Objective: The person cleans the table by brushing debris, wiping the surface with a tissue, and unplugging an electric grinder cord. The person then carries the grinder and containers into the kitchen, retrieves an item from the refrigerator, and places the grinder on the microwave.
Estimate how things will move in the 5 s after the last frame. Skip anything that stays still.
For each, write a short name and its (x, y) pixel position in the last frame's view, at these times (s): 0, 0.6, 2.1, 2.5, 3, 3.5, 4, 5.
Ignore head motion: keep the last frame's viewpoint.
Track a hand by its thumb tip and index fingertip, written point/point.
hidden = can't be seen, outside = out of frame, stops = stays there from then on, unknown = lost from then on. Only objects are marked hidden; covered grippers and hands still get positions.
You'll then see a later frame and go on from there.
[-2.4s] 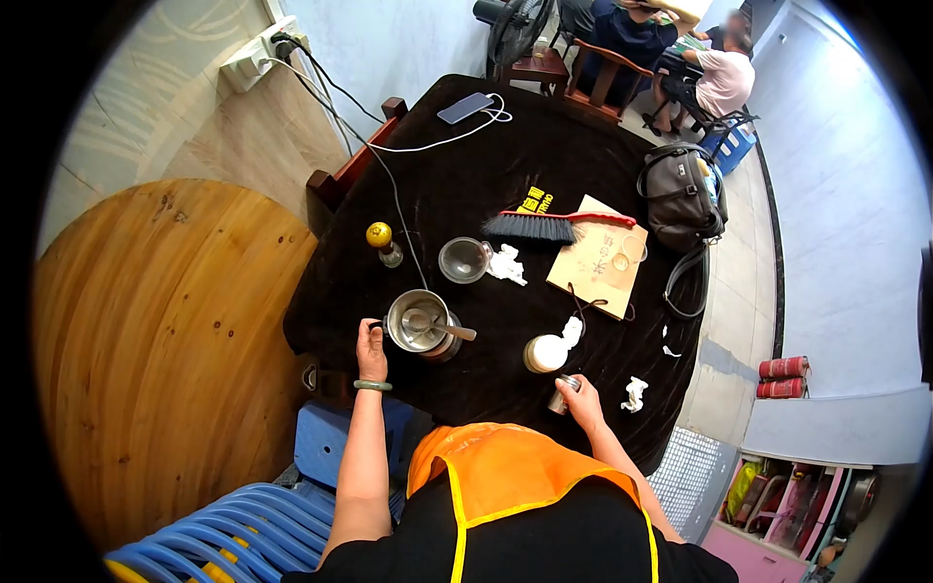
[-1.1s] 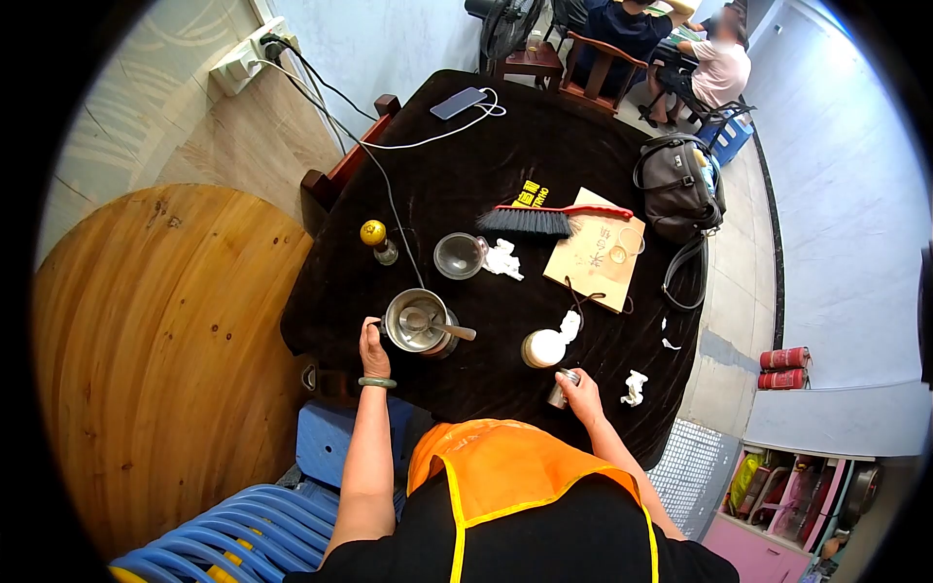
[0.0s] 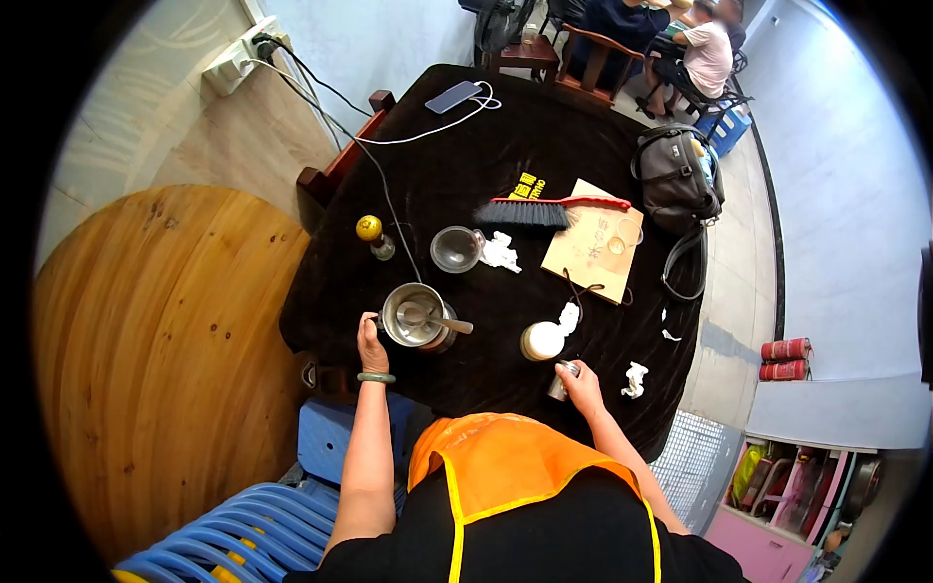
small spice shaker with metal cap: (563, 380) (599, 408) hidden hidden hidden hidden hidden hidden
left hand: (367, 320)/(378, 319) (380, 317)/(384, 333) (389, 327)/(402, 339) (392, 333)/(408, 345) (377, 311)/(380, 320) (341, 308)/(349, 313) (249, 95)/(243, 88) (262, 84)/(268, 83)
right hand: (557, 368)/(565, 371) (595, 400)/(605, 393) (535, 364)/(560, 322) (535, 363)/(557, 322) stops

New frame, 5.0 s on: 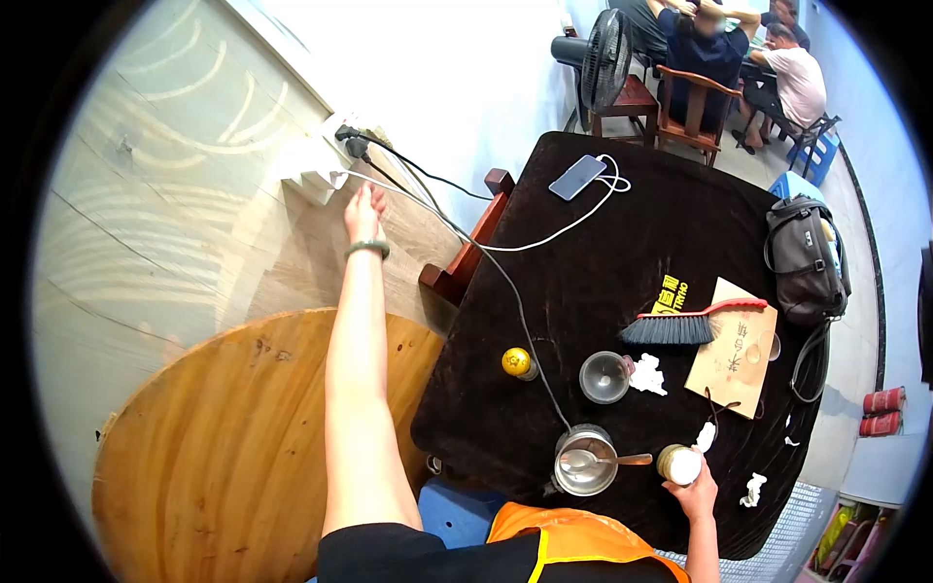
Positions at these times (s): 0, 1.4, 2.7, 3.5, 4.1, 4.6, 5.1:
black power cord with plug: (503, 273) (505, 277) (552, 285) (595, 270) (596, 276) (560, 338) (550, 407)
left hand: (363, 185)/(370, 181) (369, 156)/(374, 160) (391, 255)/(399, 253) (455, 203)/(482, 198) (477, 223)/(462, 222) (497, 268)/(491, 257) (515, 281)/(523, 284)

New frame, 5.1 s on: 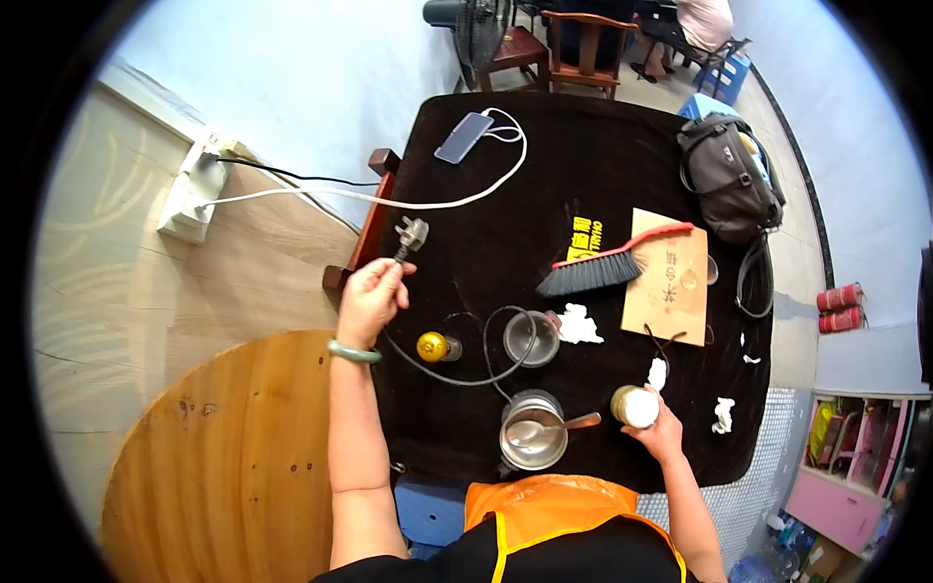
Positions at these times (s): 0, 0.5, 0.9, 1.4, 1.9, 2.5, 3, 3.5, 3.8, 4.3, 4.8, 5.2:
steel electric grinder with spoon: (534, 431) (534, 431) (534, 431) (534, 431) (533, 434) (478, 437) (488, 471) (485, 479) (469, 483) (467, 481) (466, 477) (460, 474)
black power cord with plug: (485, 380) (525, 390) (468, 441) (480, 431) (457, 414) (410, 473) (416, 491) (409, 478) (396, 484) (395, 482) stops
small spice shaker with metal cap: hidden hidden hidden hidden hidden hidden hidden (602, 369) (621, 303) (647, 300) stops
jar with white lid: (634, 407) (636, 407) (636, 406) (640, 403) (631, 414) (546, 519) (502, 561) (492, 561) (482, 562) (479, 560) (479, 557) (475, 553)
clear round grinder lid: (531, 338) (531, 338) (531, 338) (531, 338) (531, 338) (531, 338) (531, 338) (531, 338) (531, 338) (531, 338) (521, 345) (561, 214)
left hand: (399, 268)/(411, 267) (407, 554)/(419, 582) outside (465, 509)/(464, 494) (518, 481)/(514, 473) (496, 491)/(501, 489) (481, 525)/(497, 523) (469, 537)/(476, 541) (461, 538)/(467, 543) (459, 534)/(466, 539) (460, 531)/(466, 537) (454, 526)/(461, 535)
right hand: (624, 431)/(649, 387) (626, 430)/(650, 386) (628, 428)/(651, 387) (634, 429)/(650, 382) (627, 442)/(640, 394) (559, 538)/(539, 494) (529, 568)/(487, 536) (579, 341)/(585, 344) (612, 294)/(626, 280) (632, 302)/(651, 280) (539, 333)/(543, 316) (580, 228)/(587, 230)

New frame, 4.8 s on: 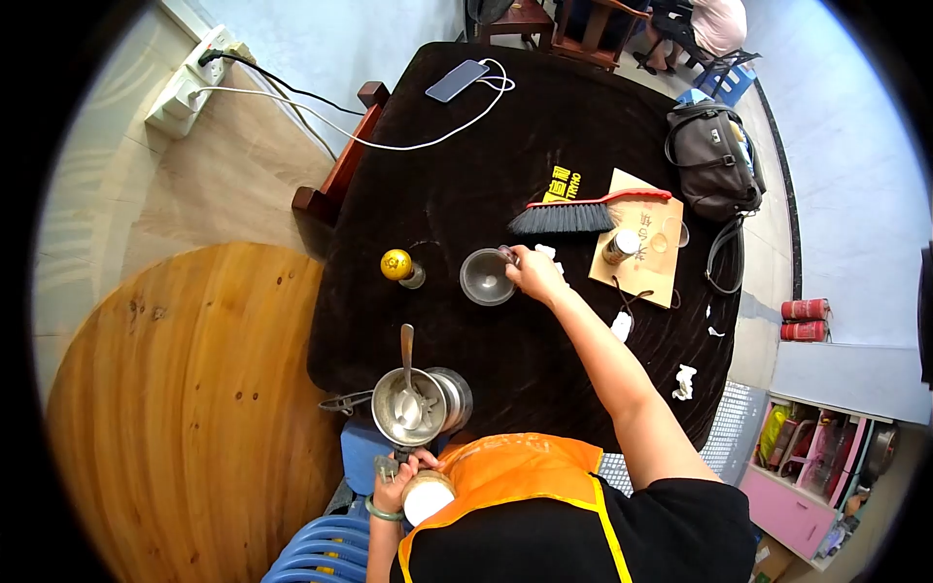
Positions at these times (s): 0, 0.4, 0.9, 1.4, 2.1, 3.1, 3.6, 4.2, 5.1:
steel electric grinder with spoon: (418, 404) (412, 401) (424, 391) (426, 395) (421, 399) (432, 458) (511, 537) (537, 561) (548, 559)
black power cord with plug: (343, 402) (339, 399) (350, 385) (352, 389) (350, 393) (358, 464) (447, 558) outside (481, 579)
small spice shaker with metal cap: (621, 246) (620, 247) (619, 247) (634, 231) stops
jar with white lid: (427, 498) (423, 493) (429, 484) (433, 488) (434, 490) (460, 540) outside outside outside
clear round grinder lid: (487, 277) (542, 158) stops
red-handled brush: (576, 213) (576, 213) (576, 213) (576, 212) (529, 201) (483, 390) (543, 288) (556, 473) (623, 402)
left hand: (407, 465)/(413, 475) (402, 459)/(408, 472) (411, 448)/(417, 459) (412, 454)/(416, 465) (414, 458)/(419, 468) (435, 517)/(442, 523) (523, 580)/(526, 579) outside outside
right hand: (506, 266)/(512, 252) (559, 174)/(565, 179) (615, 263)/(621, 226) (629, 216)/(641, 200) (577, 196)/(576, 192) (548, 402)/(523, 388) (587, 338)/(585, 308) (605, 483)/(593, 461) (651, 449)/(659, 427)

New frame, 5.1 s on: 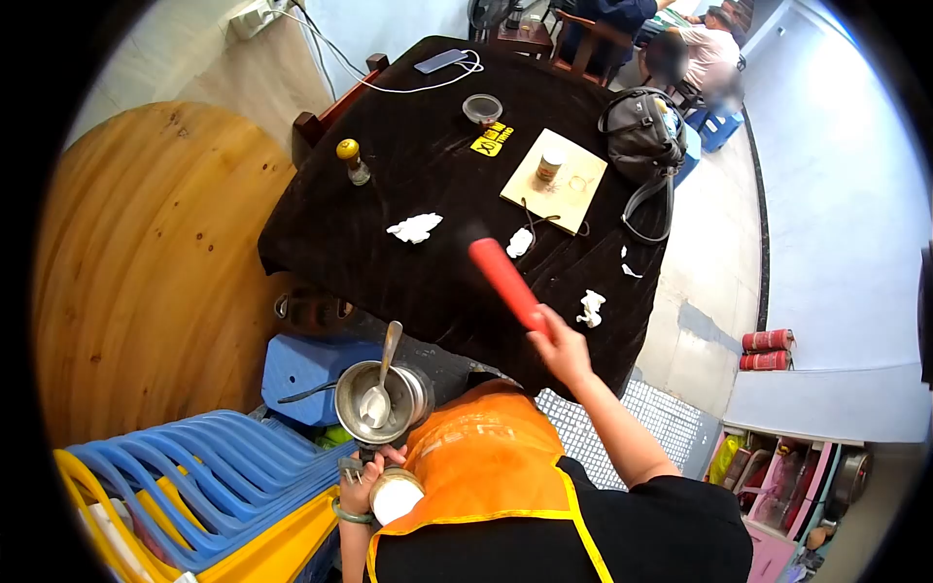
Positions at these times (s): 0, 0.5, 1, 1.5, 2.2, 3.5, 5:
steel electric grinder with spoon: (382, 399) (409, 382) (407, 382) (402, 384) (367, 381) (271, 272) (282, 298)
black power cord with plug: (306, 392) (335, 358) (331, 355) (326, 363) (292, 379) (224, 271) (227, 301)
jar with white lid: (397, 496) (401, 480) (398, 479) (401, 484) (389, 477) (263, 333) (291, 373)
red-handled brush: (506, 281) (576, 280) (531, 311) (473, 376) (427, 226) (440, 200) (381, 138)
small bottle with yellow round top: (353, 160) (353, 160) (353, 160) (353, 160) (353, 160) (419, 112) (410, 112)
crumpled white tissue: (415, 227) (415, 227) (415, 227) (415, 227) (431, 214) (462, 141) (462, 141)
left hand: (371, 464)/(382, 469) (385, 442)/(391, 450) (382, 442)/(389, 450) (382, 447)/(392, 448) (362, 445)/(379, 437) (254, 308)/(271, 311) (274, 343)/(287, 351)
right hand: (533, 334)/(541, 308) (587, 329)/(600, 314) (555, 358)/(563, 339) (514, 406)/(508, 379) (458, 250)/(460, 236) (412, 126)/(430, 125) (388, 175)/(396, 167)

